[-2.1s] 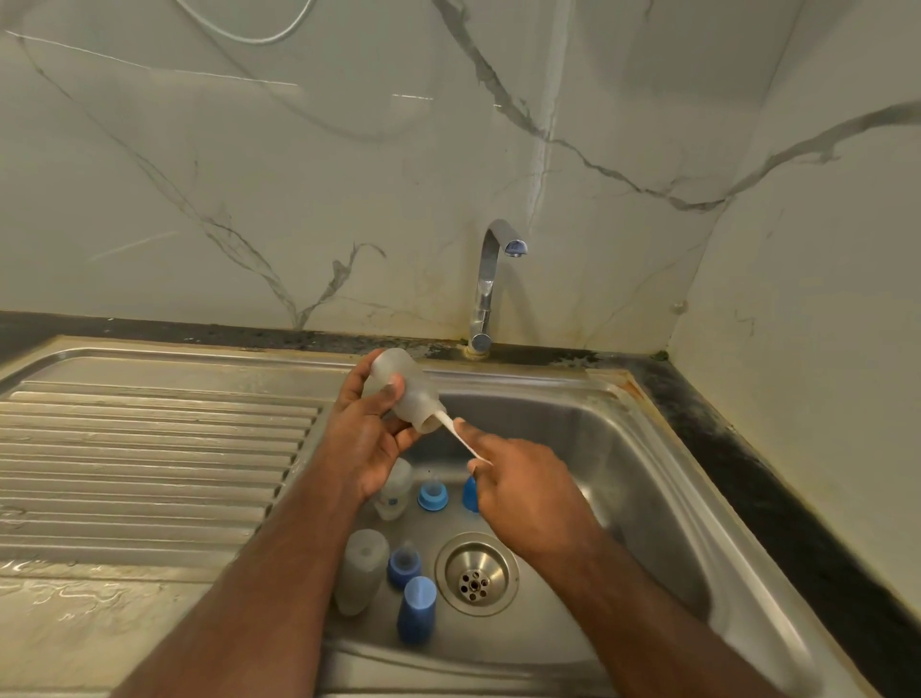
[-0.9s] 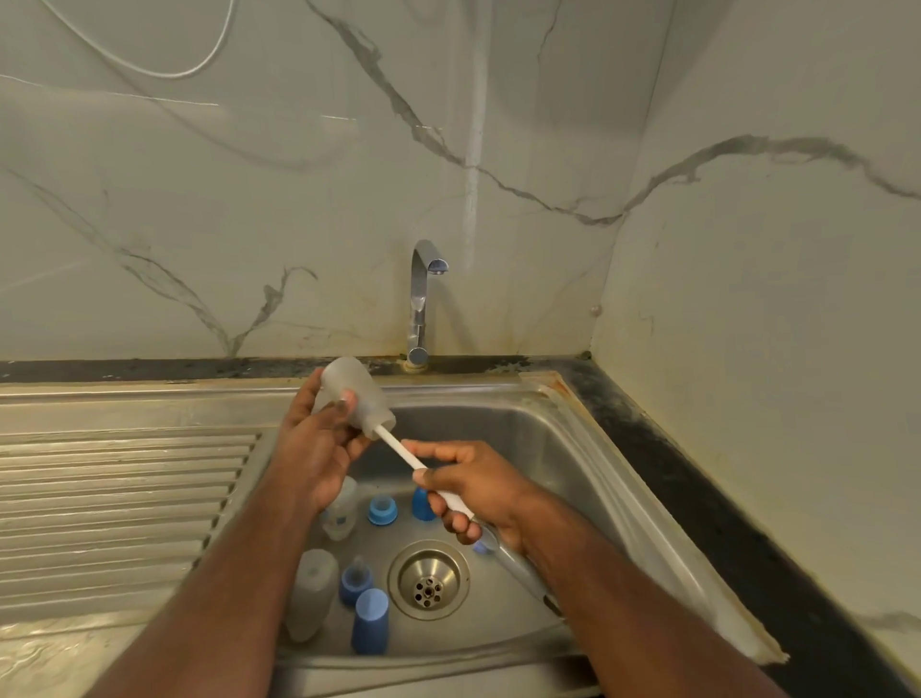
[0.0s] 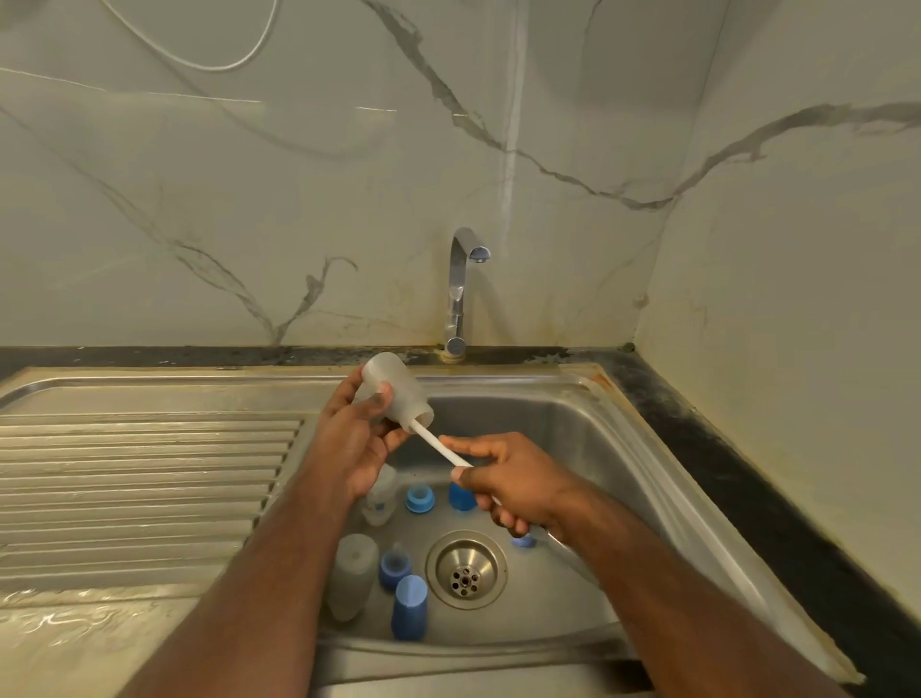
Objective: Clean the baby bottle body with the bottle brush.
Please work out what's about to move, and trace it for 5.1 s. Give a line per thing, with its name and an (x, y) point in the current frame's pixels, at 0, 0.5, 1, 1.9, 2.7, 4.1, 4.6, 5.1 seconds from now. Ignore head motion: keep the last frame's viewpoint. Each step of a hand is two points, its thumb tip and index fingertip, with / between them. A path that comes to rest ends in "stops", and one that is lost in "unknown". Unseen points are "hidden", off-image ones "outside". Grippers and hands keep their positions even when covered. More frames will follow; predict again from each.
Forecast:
translucent baby bottle body: (399, 390) (394, 391) (390, 390) (361, 388) (382, 390) (385, 380) (370, 388) (361, 385)
white and grey bottle brush: (463, 465) (459, 465) (431, 431) (462, 456) (465, 477) (444, 487) (439, 491) (434, 492)
left hand: (395, 389)/(383, 367) (391, 390)/(376, 366) (389, 386)/(363, 363) (365, 384)/(334, 368) (382, 387)/(355, 372) (355, 378)/(367, 387) (361, 375)/(369, 385) (348, 374)/(362, 383)
right hand: (456, 466)/(438, 430) (458, 467)/(434, 434) (461, 462)/(433, 410) (461, 453)/(440, 420) (450, 446)/(439, 420) (427, 452)/(411, 433) (418, 459)/(397, 436) (417, 465)/(398, 436)

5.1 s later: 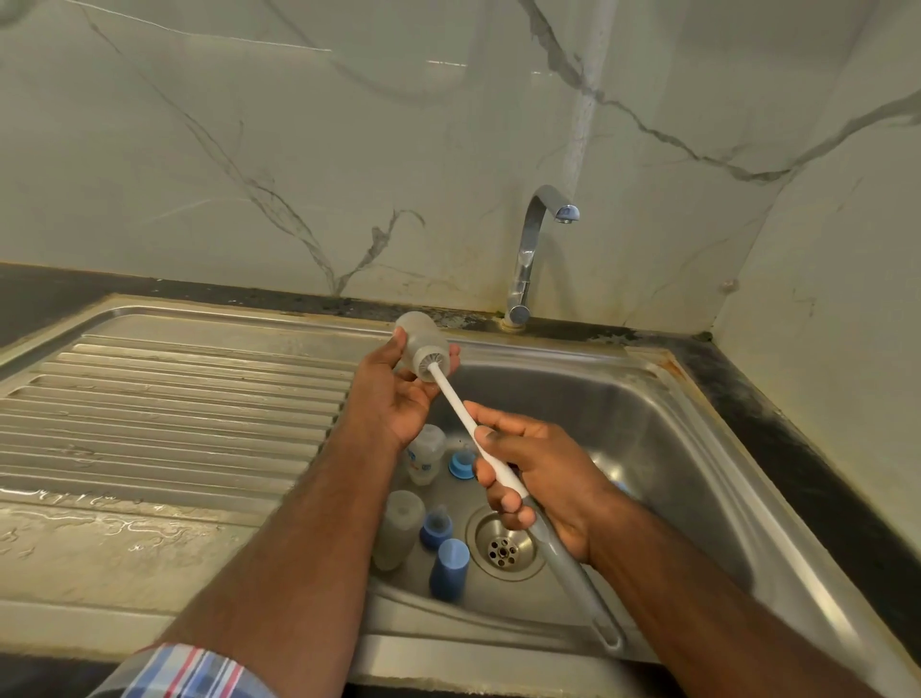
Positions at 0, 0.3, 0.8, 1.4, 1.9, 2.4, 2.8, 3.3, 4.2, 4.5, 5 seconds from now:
translucent baby bottle body: (423, 344) (430, 350) (431, 351) (440, 353) (431, 347) (412, 348) (419, 348) (423, 350) (463, 352) (418, 348) (458, 356)
white and grey bottle brush: (495, 462) (498, 430) (486, 398) (479, 403) (482, 399) (508, 432) (493, 435) (489, 394) (513, 425) (501, 438) (485, 388)
left hand: (412, 331)/(424, 342) (424, 336)/(422, 349) (432, 341)/(410, 331) (443, 343)/(419, 330) (435, 339)/(407, 324) (416, 338)/(388, 332) (424, 339)/(400, 333) (431, 340)/(407, 334) (464, 346)/(442, 335) (418, 338)/(393, 331) (461, 349)/(436, 327)
right hand: (480, 433)/(462, 400) (494, 432)/(476, 398) (525, 442)/(497, 376) (506, 442)/(483, 384) (507, 435)/(491, 383) (511, 432)/(490, 394) (493, 435)/(476, 398) (525, 432)/(498, 373) (517, 424)/(504, 391) (503, 438)/(485, 406) (500, 442)/(488, 374)

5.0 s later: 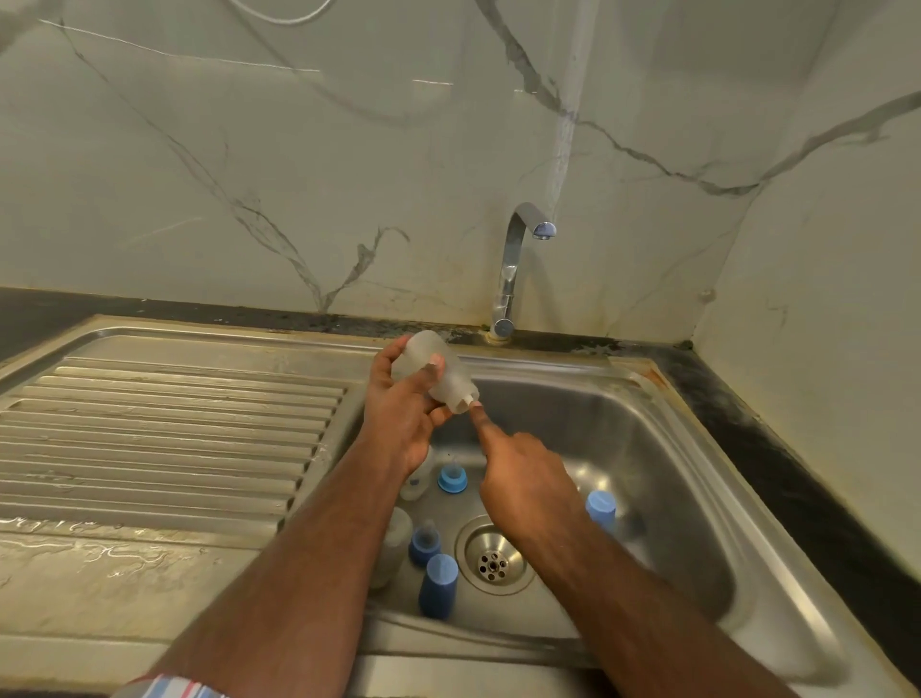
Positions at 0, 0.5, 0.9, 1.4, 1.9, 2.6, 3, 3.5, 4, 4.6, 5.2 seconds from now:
translucent baby bottle body: (442, 370) (442, 370) (441, 373) (384, 360) (445, 378) (439, 384) (444, 383) (447, 384) (444, 383) (449, 389) (448, 380)
white and grey bottle brush: (469, 402) (474, 406) (499, 440) (521, 439) (519, 408) (522, 425) (519, 423) (526, 419) (522, 417) (516, 424) (507, 429)
left hand: (445, 363)/(420, 342) (444, 361)/(421, 343) (445, 366)/(422, 344) (390, 354)/(354, 339) (461, 390)/(432, 343) (460, 412)/(437, 353) (465, 410)/(438, 351) (466, 407)/(440, 351) (464, 404)/(436, 349) (462, 406)/(432, 353) (453, 396)/(422, 358)
right hand: (485, 455)/(472, 387) (488, 446)/(475, 388) (485, 436)/(475, 396) (519, 438)/(506, 402) (513, 412)/(507, 375) (513, 421)/(507, 382) (511, 419)/(507, 381) (518, 414)/(515, 378) (518, 414)/(514, 374) (509, 425)/(505, 385) (503, 429)/(496, 390)

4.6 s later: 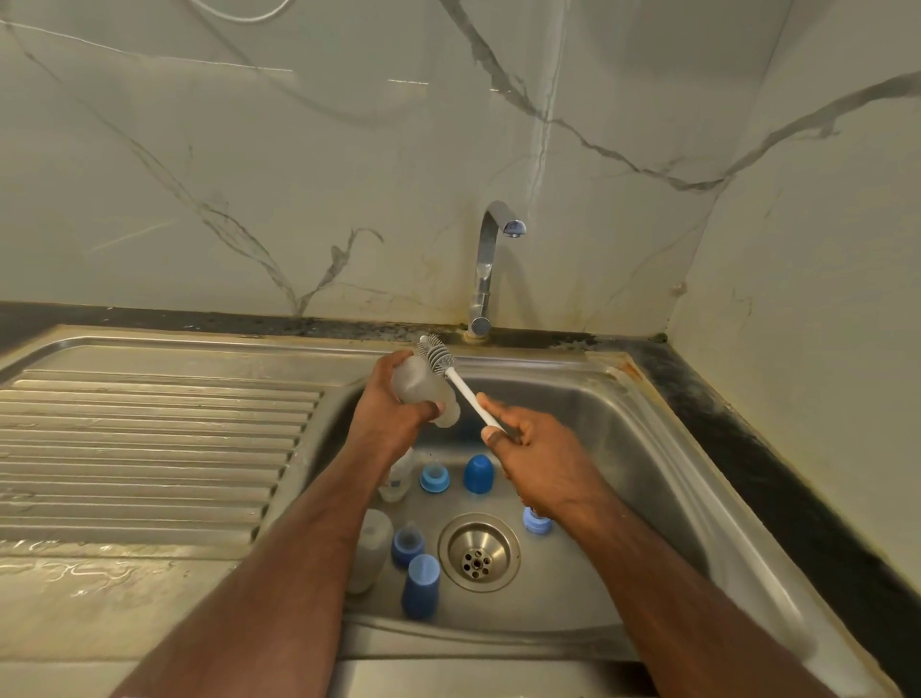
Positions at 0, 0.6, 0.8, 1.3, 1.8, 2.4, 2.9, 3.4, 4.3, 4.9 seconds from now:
translucent baby bottle body: (426, 389) (424, 380) (422, 377) (421, 373) (423, 367) (427, 372) (420, 373) (423, 371) (430, 379) (437, 382)
left hand: (440, 406)/(408, 353) (430, 396)/(398, 358) (428, 392)/(396, 359) (424, 385)/(391, 357) (420, 382)/(397, 358) (428, 400)/(405, 354) (422, 382)/(405, 358) (424, 392)/(406, 352) (428, 400)/(415, 355) (435, 402)/(423, 357)
right hand: (485, 423)/(481, 383) (479, 427)/(471, 388) (475, 430)/(468, 389) (497, 415)/(494, 377) (480, 418)/(474, 378) (497, 412)/(494, 376) (500, 415)/(499, 378) (500, 413)/(498, 378) (505, 414)/(501, 379) (488, 418)/(485, 383)

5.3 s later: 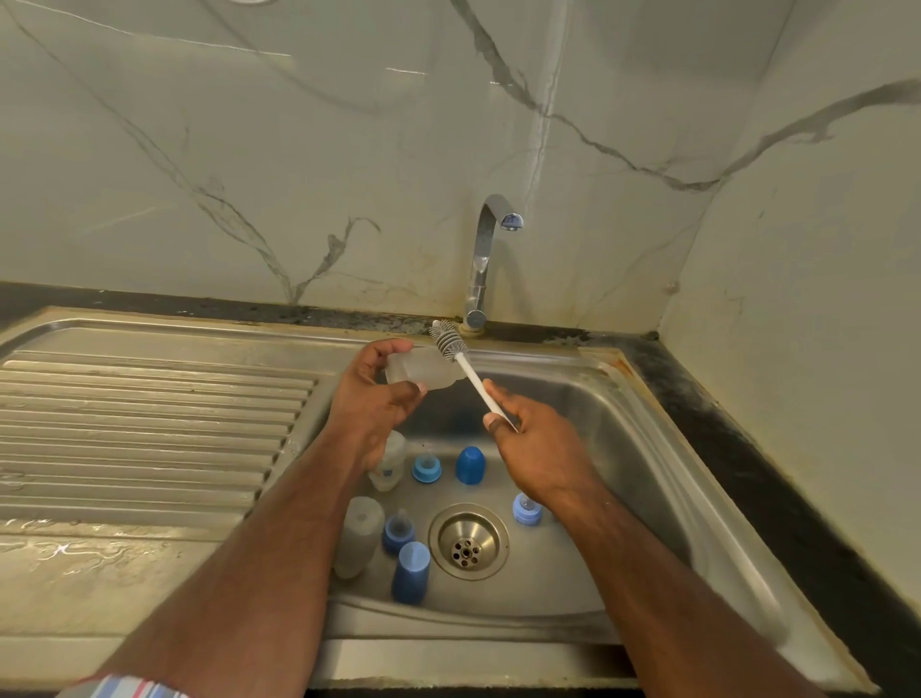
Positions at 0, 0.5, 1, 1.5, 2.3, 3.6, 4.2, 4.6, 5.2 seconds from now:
white and grey bottle brush: (498, 410) (488, 408) (503, 402) (509, 399) (503, 405) (479, 405) (485, 397) (488, 406) (481, 415)
left hand: (426, 389)/(412, 347) (416, 378)/(398, 343) (417, 372)/(397, 344) (417, 370)/(397, 340) (425, 388)/(404, 344) (424, 374)/(401, 349) (431, 381)/(410, 344) (429, 403)/(418, 346) (413, 378)/(397, 354)
right hand: (491, 406)/(490, 371) (482, 409)/(479, 372) (497, 402)/(496, 368) (502, 395)/(502, 365) (495, 405)/(492, 371) (475, 405)/(472, 365) (488, 398)/(481, 359) (482, 404)/(481, 365) (474, 416)/(468, 377)

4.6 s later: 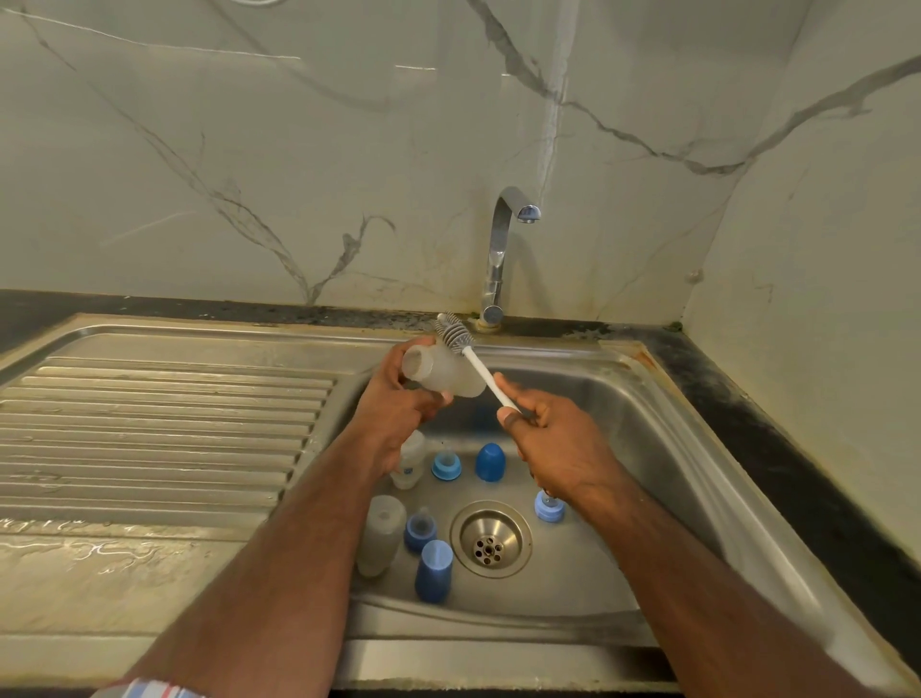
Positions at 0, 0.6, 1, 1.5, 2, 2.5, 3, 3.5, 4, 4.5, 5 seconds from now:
translucent baby bottle body: (445, 370) (435, 361) (434, 360) (427, 351) (436, 356) (440, 362) stops
white and grey bottle brush: (508, 403) (501, 413) (509, 408) (513, 404) (495, 416) (523, 401) (505, 409) (497, 411) (516, 405) (513, 404) (515, 412)
left hand: (448, 401)/(435, 343) (431, 377)/(415, 352) (424, 369)/(416, 356) (412, 360)/(404, 353) (426, 381)/(412, 344) (430, 388)/(419, 340) (423, 376)/(404, 353) (424, 386)/(411, 350) stops
right hand: (502, 402)/(499, 362) (494, 413)/(486, 374) (500, 407)/(496, 365) (507, 403)/(507, 361) (490, 411)/(486, 370) (520, 398)/(519, 363) (499, 409)/(496, 370) (492, 410)/(488, 370) (510, 403)/(509, 366) (506, 402)/(505, 367) (507, 409)/(508, 374)

